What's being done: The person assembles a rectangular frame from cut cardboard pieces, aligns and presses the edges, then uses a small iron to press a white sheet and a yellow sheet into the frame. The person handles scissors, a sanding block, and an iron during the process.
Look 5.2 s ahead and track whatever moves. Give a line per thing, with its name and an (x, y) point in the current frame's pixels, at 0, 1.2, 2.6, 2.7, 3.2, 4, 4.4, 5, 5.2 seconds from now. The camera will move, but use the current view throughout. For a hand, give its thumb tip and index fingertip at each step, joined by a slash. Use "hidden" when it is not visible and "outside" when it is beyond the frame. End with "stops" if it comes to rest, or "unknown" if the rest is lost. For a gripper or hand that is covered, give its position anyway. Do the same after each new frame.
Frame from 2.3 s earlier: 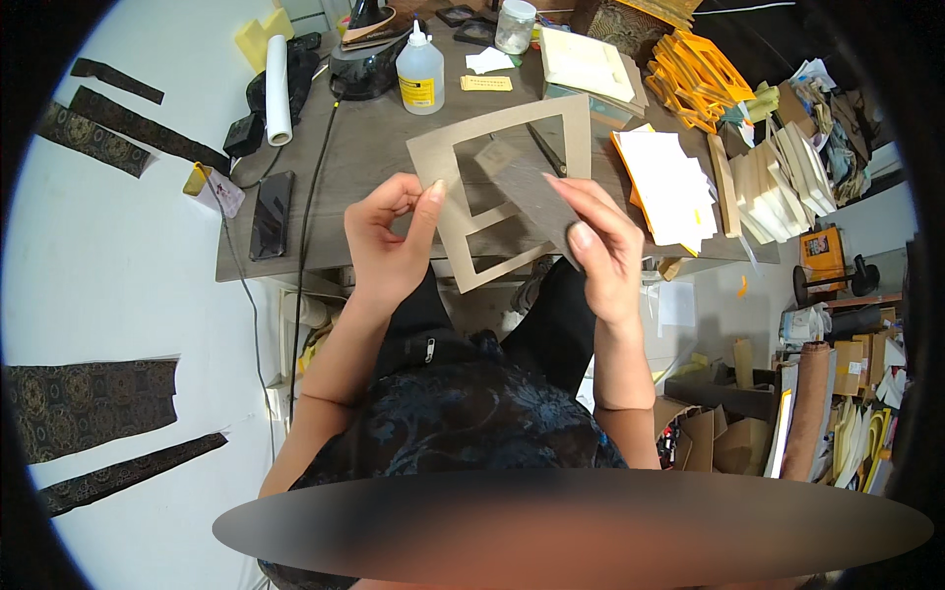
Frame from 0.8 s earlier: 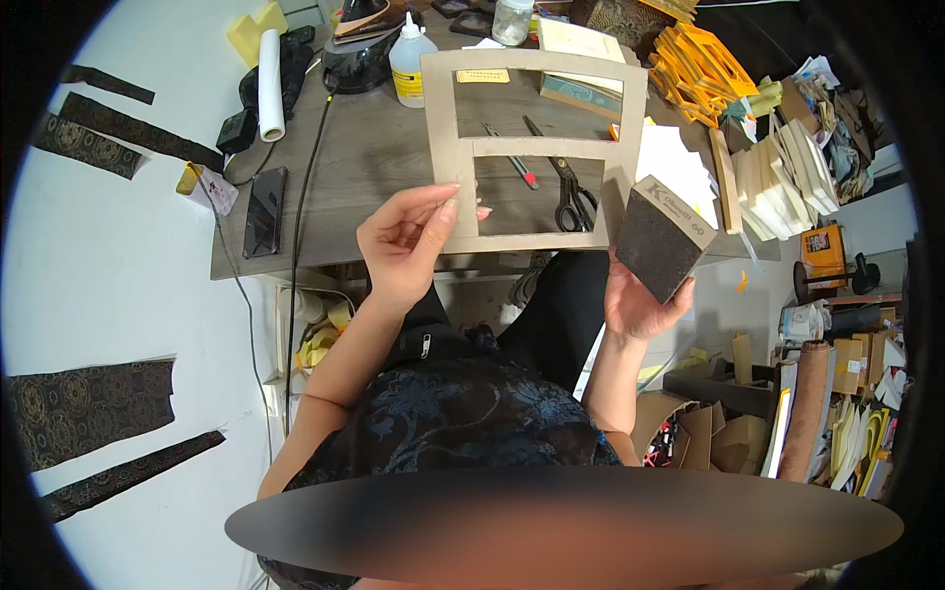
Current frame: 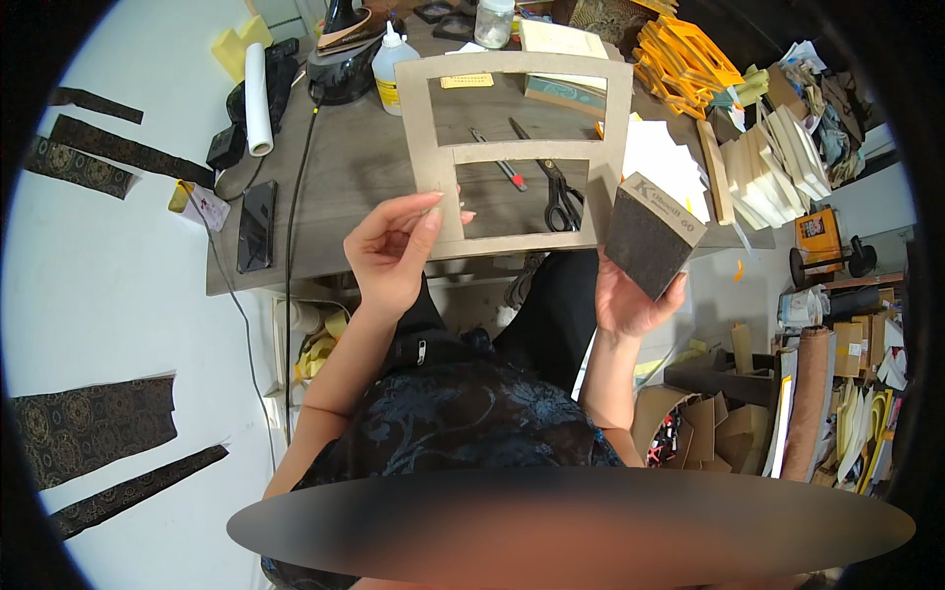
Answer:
brown cardboard window frame: (517, 150) (510, 145) (506, 128) (520, 134) (458, 95) (495, 107) (497, 105) (503, 109) (505, 109)
gray sanding block: (653, 236) (663, 231) (614, 210) (595, 209) (581, 199) (543, 213) (554, 230) (598, 200) (597, 201)
left hand: (432, 219)/(438, 195) (427, 210)/(427, 184) (478, 237)/(469, 166) (514, 249)/(512, 182) (475, 194)/(493, 206) (483, 229)/(493, 231) (485, 229)/(494, 235) (489, 240)/(496, 247) (489, 239)/(496, 249)
right hand: (687, 281)/(666, 217) (695, 274)/(671, 207) (646, 254)/(615, 201) (629, 253)/(600, 200) (590, 246)/(589, 199) (525, 258)/(560, 218) (542, 267)/(588, 236) (555, 245)/(602, 213) (564, 240)/(611, 210)

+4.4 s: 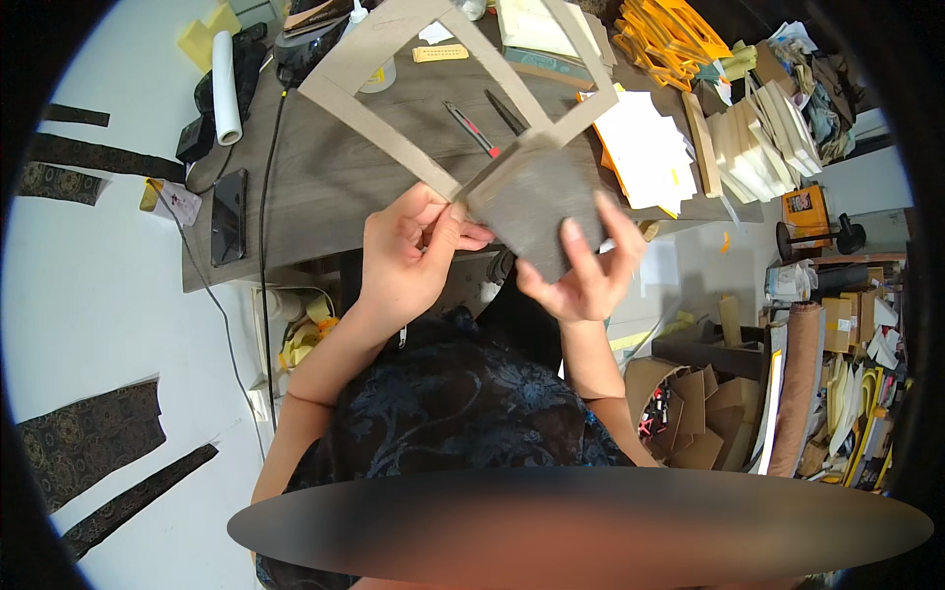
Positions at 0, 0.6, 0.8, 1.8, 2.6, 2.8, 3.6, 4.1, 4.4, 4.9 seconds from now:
brown cardboard window frame: (470, 74) (475, 77) (477, 77) (489, 79) (493, 109) (492, 118) (473, 145) (475, 139) (478, 164) (386, 176)
gray sanding block: (534, 204) (581, 170) (579, 172) (619, 191) (656, 160) (582, 154) (548, 166) (672, 190) (684, 229) (662, 228)
left hand: (460, 204)/(470, 210) (464, 216)/(473, 223) (465, 215)/(472, 225) (458, 228)/(467, 240) (422, 224)/(437, 221) (394, 196)/(408, 194) (435, 179)/(446, 181) (406, 174)/(434, 185) (365, 205)/(401, 206) (384, 199)/(400, 184)
right hand: (523, 243)/(571, 208) (536, 218)/(585, 184) (546, 213)/(595, 181) (569, 236)/(638, 214) (692, 234)/(665, 154) (618, 202)/(604, 146) (528, 212)/(567, 177) (628, 242)/(679, 206) (696, 262)/(687, 234) (671, 251)/(669, 236)

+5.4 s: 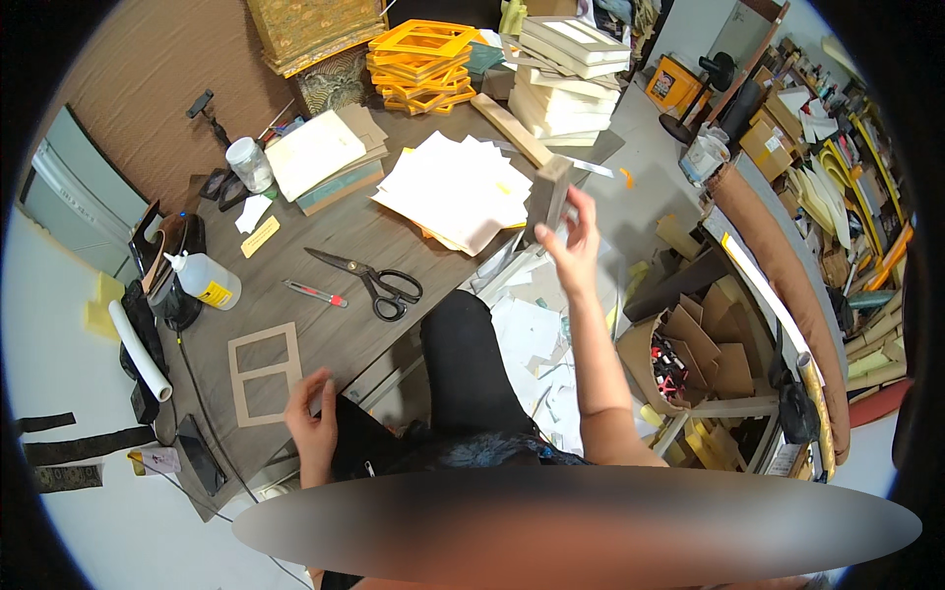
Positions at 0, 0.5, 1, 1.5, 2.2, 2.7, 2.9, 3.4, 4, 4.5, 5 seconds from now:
gray sanding block: (549, 198) (503, 211) (389, 264) (379, 239) stops
white foam insert: (314, 153) (314, 153) (314, 153) (314, 153) (307, 155) (299, 162) (297, 194) (293, 257) (294, 270) (296, 270) (332, 280)
yellow window frame: (424, 38) (424, 38) (424, 38) (424, 38) (424, 38) (420, 28) (345, 110) (301, 248) (302, 262) (354, 159) (338, 273)
left hand: (336, 390)/(322, 368) (323, 420)/(306, 394) (321, 413)/(306, 388) (296, 279)/(281, 270) (278, 179)/(268, 186) (275, 205)/(269, 198) (282, 239)/(274, 228) (269, 311)/(270, 284) (273, 326)/(272, 296) (269, 320)/(276, 292) (293, 325)/(303, 296)
right hand: (535, 230)/(560, 186) (500, 237)/(517, 196) (391, 263)/(401, 224) (384, 150)/(398, 162) (439, 73)/(438, 90) (446, 62)/(443, 64) (413, 138)/(405, 141) (378, 249)/(376, 242) (369, 270)/(371, 231) (401, 105)/(403, 82) (252, 254)/(243, 226)

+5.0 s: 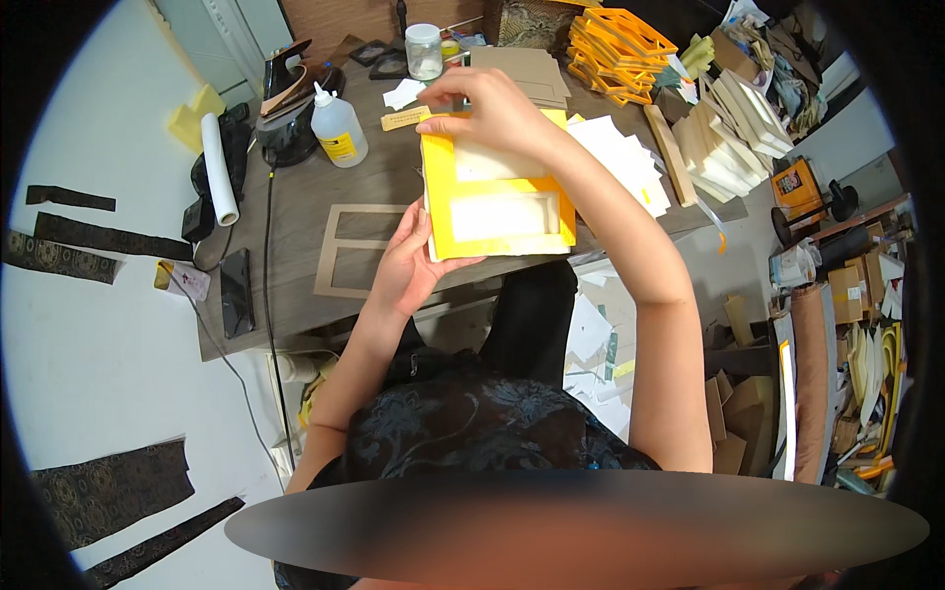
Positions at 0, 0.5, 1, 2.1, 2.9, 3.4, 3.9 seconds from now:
white foam insert: (495, 189) (471, 178) (467, 183) (378, 230) (466, 216) (409, 208) (478, 146)
yellow window frame: (498, 186) (470, 178) (466, 184) (385, 238) (468, 226) (410, 211) (478, 147)
left hand: (424, 210)/(443, 189) (404, 217)/(416, 196) (409, 224)/(411, 197) (356, 288)/(314, 250) (417, 277)/(384, 225) (360, 257)/(340, 222) (427, 167)/(422, 150)
right hand: (428, 124)/(429, 95) (511, 249)/(555, 176) (507, 253)/(557, 188) (397, 230)/(397, 226) (443, 240)/(442, 225) (579, 342)/(575, 309) (532, 176)/(542, 149)

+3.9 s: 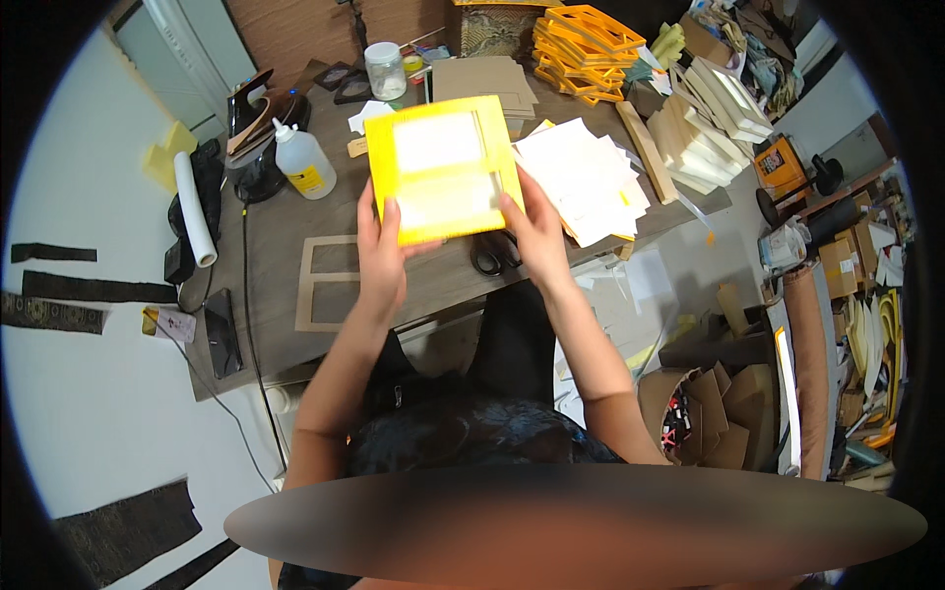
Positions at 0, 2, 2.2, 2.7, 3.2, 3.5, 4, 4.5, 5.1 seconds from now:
white foam insert: (443, 168) (614, 31) stops
yellow window frame: (443, 170) (617, 26) stops
left hand: (393, 196)/(388, 176) (346, 256)/(351, 244) (333, 276)/(338, 265) (304, 312)/(303, 303) (318, 295)/(319, 289) (322, 299)/(321, 291) (335, 287)/(334, 277) (327, 297)/(321, 283) (361, 347)/(354, 328)
right hand: (502, 193)/(511, 163) (723, 140)/(722, 140) (637, 220)/(637, 221) (509, 313)/(509, 303) (571, 322)/(584, 305) (559, 347)/(554, 333) (575, 319)/(580, 307) (542, 295)/(551, 291) (433, 274)/(435, 262)

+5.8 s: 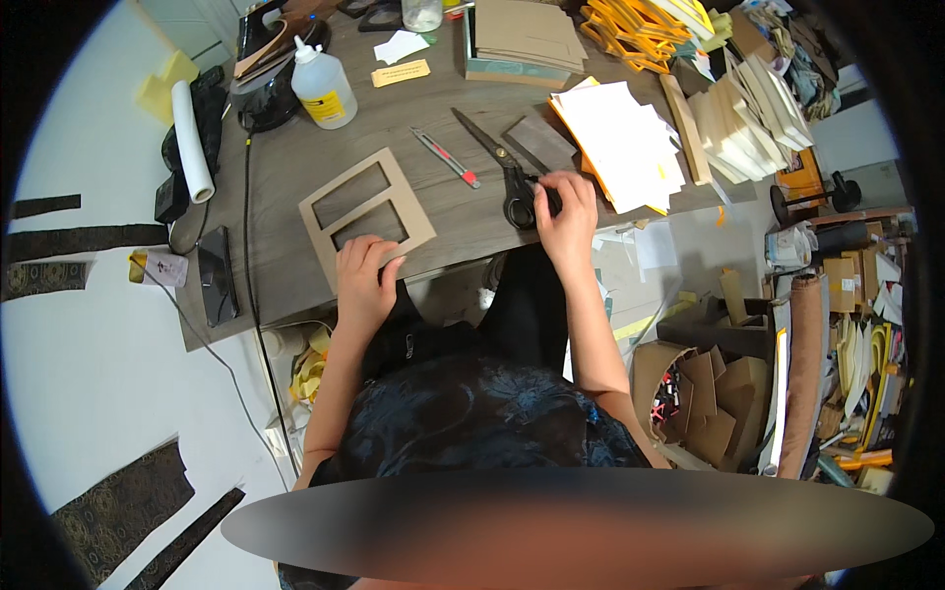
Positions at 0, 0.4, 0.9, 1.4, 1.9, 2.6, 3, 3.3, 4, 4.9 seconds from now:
gray sanding block: (540, 145) (540, 145) (540, 145) (540, 145) (540, 145) (540, 145) (540, 145) (540, 145) (376, 52) (378, 68)
black scissors: (509, 170) (509, 170) (509, 170) (509, 170) (508, 169) (537, 31) stops
red and gray utility knife: (446, 156) (446, 156) (446, 156) (446, 156) (446, 156) (446, 156) (440, 106) (473, 39) (458, 63) (458, 63)
left hand: (400, 260)/(393, 246) (389, 251)/(381, 235) (393, 247)/(389, 236) (388, 252)/(385, 244) (393, 250)/(392, 242) (364, 273)/(359, 260) (364, 265)/(366, 256) (364, 262)/(366, 256) (378, 259)/(370, 248) (311, 253)/(306, 248)
right hand: (538, 187)/(544, 181) (503, 195)/(524, 170) (535, 211)/(544, 193) (625, 180)/(627, 170) (528, 207)/(533, 184) (525, 67)/(531, 59) (453, 123)/(453, 109) (447, 83)/(457, 75) (367, 71)/(377, 43) (602, 155)/(610, 157)

